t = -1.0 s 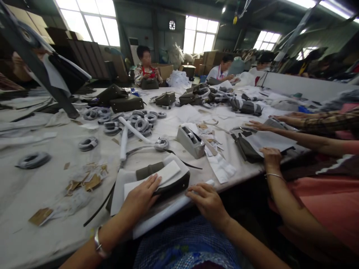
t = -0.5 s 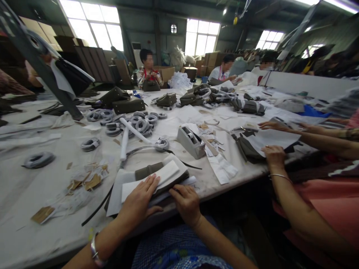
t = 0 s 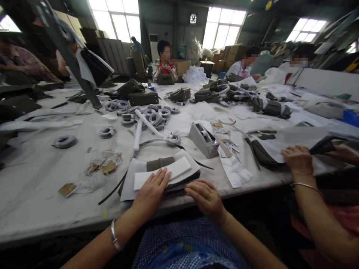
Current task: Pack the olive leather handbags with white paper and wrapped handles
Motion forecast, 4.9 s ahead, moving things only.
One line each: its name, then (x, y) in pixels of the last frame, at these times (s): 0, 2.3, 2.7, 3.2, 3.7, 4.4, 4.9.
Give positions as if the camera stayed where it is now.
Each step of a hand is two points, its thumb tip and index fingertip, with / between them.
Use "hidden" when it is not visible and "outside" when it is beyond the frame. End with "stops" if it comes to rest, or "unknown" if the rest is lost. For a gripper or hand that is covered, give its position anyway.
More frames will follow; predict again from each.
olive leather handbag with white padding: (161, 174) (158, 172) (156, 176) (156, 175) (156, 177) (150, 174) (154, 175)
white paper strip: hidden (237, 171) (232, 172) (233, 171) (229, 162) hidden hidden
left hand: (159, 189)/(170, 174) (162, 188)/(170, 177) (165, 190)/(171, 176) (162, 188)/(171, 177) (163, 188)/(171, 176) (160, 185)/(160, 171) (159, 186)/(167, 174)
right hand: (192, 194)/(183, 190) (198, 185)/(195, 182) (227, 167)/(224, 166) (227, 167)/(226, 165) (229, 166)/(226, 166) (186, 187)/(186, 172) (194, 153)/(194, 151)

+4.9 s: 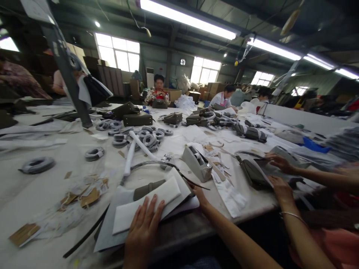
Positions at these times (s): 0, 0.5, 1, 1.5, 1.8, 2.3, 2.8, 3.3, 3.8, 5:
olive leather handbag with white padding: (147, 205) (154, 213) (152, 213) (153, 210) (151, 207) (151, 207) (152, 205) (150, 197) (149, 197) (153, 199)
white paper strip: hidden hidden hidden (172, 178) (171, 177) (174, 183) (174, 184) (173, 181) (172, 185) (184, 207)
left hand: (152, 219)/(163, 203) (168, 230)/(175, 212) (162, 227)/(174, 210) (158, 223)/(173, 210) (156, 219)/(171, 207) (157, 219)/(171, 206) (158, 219)/(172, 206) (155, 208)/(168, 196) (156, 208)/(168, 196) (175, 219)/(179, 199)
right hand: (189, 178)/(189, 175) (181, 169)/(177, 168) (167, 185)/(172, 180) (170, 178)/(172, 176) (168, 179)/(168, 167) (177, 178)/(173, 171) (179, 182)/(167, 175) (178, 175)/(173, 174) (179, 193)/(171, 194) (183, 213)/(175, 209)

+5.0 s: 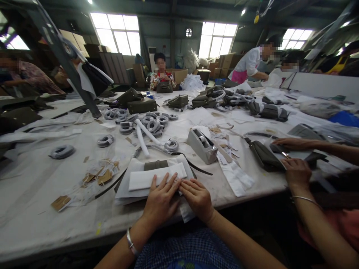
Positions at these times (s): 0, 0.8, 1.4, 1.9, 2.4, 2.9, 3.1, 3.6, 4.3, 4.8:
white paper strip: (183, 187) (180, 179) (180, 176) (184, 203) (178, 176) (179, 175) (178, 174) (181, 196) (181, 183) (180, 176)
right hand: (184, 192)/(177, 188) (169, 165)/(171, 165) (177, 171)/(174, 170) (193, 213)/(182, 210) (194, 224)/(184, 226) (183, 189)/(178, 186) (182, 187)/(178, 189) (186, 201)/(181, 203) (191, 206)/(184, 205) (192, 212)/(182, 210)

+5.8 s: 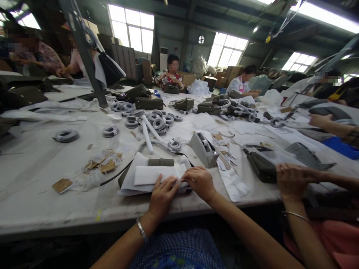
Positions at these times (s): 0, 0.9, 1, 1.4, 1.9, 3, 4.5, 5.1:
white paper strip: (181, 174) (181, 176) (181, 176) (180, 175) (180, 175) (180, 175) (180, 183) (182, 180)
piece of clear tape: hidden hidden hidden hidden hidden (220, 156) (179, 179) (180, 179)
right hand: (182, 177)/(182, 179) (179, 175)/(179, 174) (181, 172)/(180, 171) (212, 144)/(211, 146) unknown

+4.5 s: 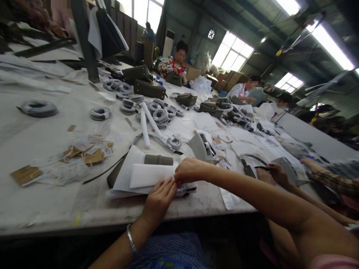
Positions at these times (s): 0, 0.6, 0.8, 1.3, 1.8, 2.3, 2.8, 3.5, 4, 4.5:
olive leather handbag with white padding: (153, 176) (154, 175) (153, 175) (152, 175) (155, 176) (165, 172) (167, 169) (165, 168) stops
white paper strip: (179, 187) (181, 183) (180, 178) (180, 185) (181, 184) (189, 166) (194, 162) stops
white paper strip: hidden hidden hidden hidden hidden hidden hidden (238, 193) (230, 189) (231, 183)
piece of clear tape: (178, 182) (178, 181) (177, 174) (180, 179) hidden hidden hidden hidden hidden hidden
left hand: (173, 191)/(179, 184) (174, 191)/(178, 185) (174, 191)/(178, 186) (174, 191)/(179, 185) (173, 191)/(178, 185) (146, 186)/(163, 175) (146, 189)/(156, 177) (148, 191)/(156, 178) stops
right hand: (179, 183)/(181, 180) (176, 178)/(177, 171) (177, 162)/(179, 156) (174, 173)/(172, 165) (178, 173)/(176, 165) (196, 182)/(190, 173) (178, 189)/(180, 183) (192, 193)/(187, 188) (224, 185)/(221, 183) (223, 186)/(219, 186)

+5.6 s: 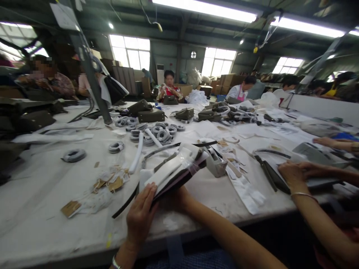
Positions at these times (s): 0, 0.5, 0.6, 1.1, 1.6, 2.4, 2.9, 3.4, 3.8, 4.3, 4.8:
olive leather handbag with white padding: (170, 170) (177, 190) (175, 190) (176, 194) (181, 190) (183, 194) (181, 193) stops
white paper strip: (190, 156) (199, 182) stops
white paper strip: (173, 220) (164, 177) (163, 170) (158, 169) (158, 192) (164, 212) (159, 200) (161, 193) (161, 192) (161, 199) (164, 196)
left hand: (155, 200)/(155, 188) (165, 214)/(174, 202) (166, 217)/(175, 204) (167, 221)/(177, 207) (167, 221)/(176, 206) (163, 219)/(166, 208) (165, 220)/(170, 206) (172, 230)/(171, 207) (165, 223)/(171, 210) stops
right hand: (162, 192)/(157, 188) (168, 169)/(165, 166) (160, 167)/(162, 165) (154, 162)/(156, 164) (160, 192)/(158, 193) (175, 217)/(166, 221) (173, 214)/(167, 207) (171, 221)/(164, 202) (172, 217)/(164, 200) (159, 191)/(162, 190) (187, 240)/(176, 237)

